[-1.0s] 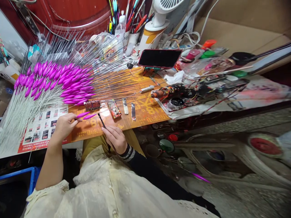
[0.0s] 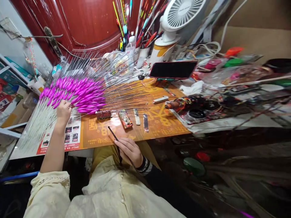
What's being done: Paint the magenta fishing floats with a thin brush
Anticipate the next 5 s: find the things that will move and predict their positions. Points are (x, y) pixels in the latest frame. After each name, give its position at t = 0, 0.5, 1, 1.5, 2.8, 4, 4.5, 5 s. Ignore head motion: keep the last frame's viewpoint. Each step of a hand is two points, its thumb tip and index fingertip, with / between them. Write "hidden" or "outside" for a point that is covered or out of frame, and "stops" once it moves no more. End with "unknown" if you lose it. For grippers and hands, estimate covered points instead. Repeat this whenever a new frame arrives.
thin black paintbrush: (117, 140) (123, 142) (141, 145) (160, 133) (150, 135) (115, 134) (117, 135) (117, 140)
bunch of magenta fishing floats: (74, 101) (109, 112) (145, 122) (91, 121) (96, 122) (97, 123) (98, 123) (70, 102)
left hand: (72, 105)/(72, 107) (101, 113)/(101, 114) (122, 118)/(124, 119) (86, 123)/(87, 124) (91, 124)/(90, 127) (92, 126)/(92, 128) (91, 125)/(92, 128) (67, 107)/(70, 108)
right hand: (121, 147)/(115, 141) (128, 151)/(122, 144) (145, 157)/(141, 148) (160, 140)/(156, 132) (146, 136)/(145, 127) (119, 144)/(112, 137) (121, 146)/(115, 139) (121, 147)/(115, 142)

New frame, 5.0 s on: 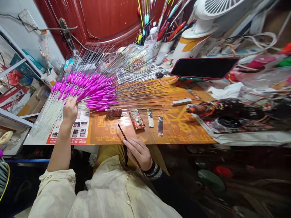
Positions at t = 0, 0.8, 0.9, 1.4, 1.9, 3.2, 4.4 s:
thin black paintbrush: (126, 139) (137, 141) (142, 143) (168, 147) (179, 148) (178, 117) (123, 133)
bunch of magenta fishing floats: (80, 96) (89, 93) (93, 95) (124, 109) (112, 110) (97, 117) (102, 120)
left hand: (77, 101)/(80, 102) (90, 98)/(90, 98) (93, 99)/(93, 98) (112, 109)/(111, 110) (105, 113)/(104, 113) (91, 118)/(93, 122) (97, 123)/(98, 124)
right hand: (129, 147)/(123, 141) (143, 154)/(137, 145) (148, 155)/(141, 146) (172, 161)/(168, 153) (181, 163)/(177, 154) (173, 118)/(180, 103) (126, 144)/(121, 136)

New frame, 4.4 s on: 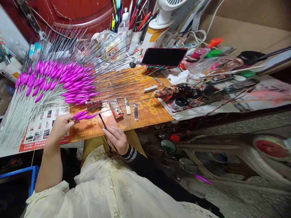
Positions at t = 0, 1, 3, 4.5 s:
thin black paintbrush: (105, 126) (106, 126) (117, 151) (133, 135)
right hand: (109, 136)/(103, 130) (109, 135)/(104, 128) (112, 144)/(107, 146) (136, 144)/(132, 137)

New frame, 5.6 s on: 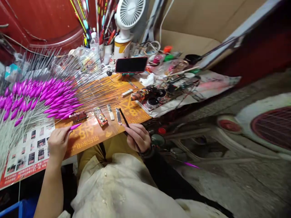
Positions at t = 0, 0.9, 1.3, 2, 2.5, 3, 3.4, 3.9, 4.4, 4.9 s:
thin black paintbrush: (127, 125) (125, 109) (126, 108) (104, 137) (93, 139) (93, 139) (92, 138) (93, 139) (93, 138) (96, 143)
left hand: (71, 131)/(71, 127) (66, 134)/(68, 128) (66, 134)/(67, 130) (71, 135)/(72, 134) (71, 135)/(72, 134) (71, 135)/(72, 134) (71, 135)/(72, 134) (71, 135)/(72, 134) (71, 135)/(72, 133) (65, 134)/(67, 134)
right hand: (128, 135)/(126, 128) (122, 113)/(122, 100) (122, 112)/(123, 99) (107, 146)/(101, 139) (99, 148)/(90, 143) (98, 147)/(89, 142) (98, 146)/(89, 141) (98, 148)/(91, 142) (98, 147)/(90, 141) (100, 151)/(93, 146)

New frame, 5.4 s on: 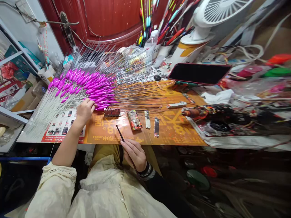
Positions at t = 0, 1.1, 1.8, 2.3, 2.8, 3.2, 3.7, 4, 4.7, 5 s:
thin black paintbrush: (124, 141) (124, 145) (124, 142) (124, 144) (123, 143) (134, 143) (183, 125) (177, 120) (182, 127) (123, 135)
small bunch of magenta fishing floats: (100, 105) (77, 95) (76, 94) (54, 106) (76, 111) (82, 115) (103, 116) (104, 115) (108, 116) (109, 118)
left hand: (95, 105)/(95, 106) (73, 102)/(75, 102) (72, 101)/(73, 101) (51, 114)/(51, 115) (71, 116)/(72, 117) (79, 120)/(79, 118) (97, 119)/(97, 120) (98, 117)/(98, 119) (102, 119)/(101, 120) (101, 121)/(101, 122)
right hand: (126, 149)/(122, 142) (126, 151)/(122, 145) (126, 150)/(123, 144) (126, 151)/(123, 145) (125, 151)/(122, 145) (135, 153)/(131, 145) (178, 128)/(178, 117) (171, 122)/(177, 108) (174, 132)/(177, 119) (126, 146)/(121, 138)

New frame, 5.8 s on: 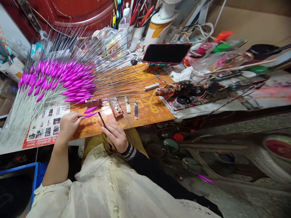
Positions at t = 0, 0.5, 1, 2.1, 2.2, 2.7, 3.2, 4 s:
thin black paintbrush: (105, 125) (106, 125) (107, 131) (111, 131) (117, 130) (147, 100) (148, 101) (150, 99)
small bunch of magenta fishing floats: (91, 112) (91, 112) (59, 99) (67, 104) (78, 110) stops
left hand: (84, 116)/(84, 118) (84, 116)/(84, 117) (53, 106)/(55, 105) (59, 110)/(60, 109) (71, 114)/(72, 114) (73, 115)/(74, 116) (74, 115)/(74, 115) (74, 113)/(74, 114)
right hand: (108, 133)/(102, 128) (109, 133)/(103, 126) (110, 137)/(106, 132) (115, 140)/(109, 135) (121, 140)/(115, 134) (142, 106)/(143, 93) (144, 104)/(149, 89) (145, 104)/(152, 88)

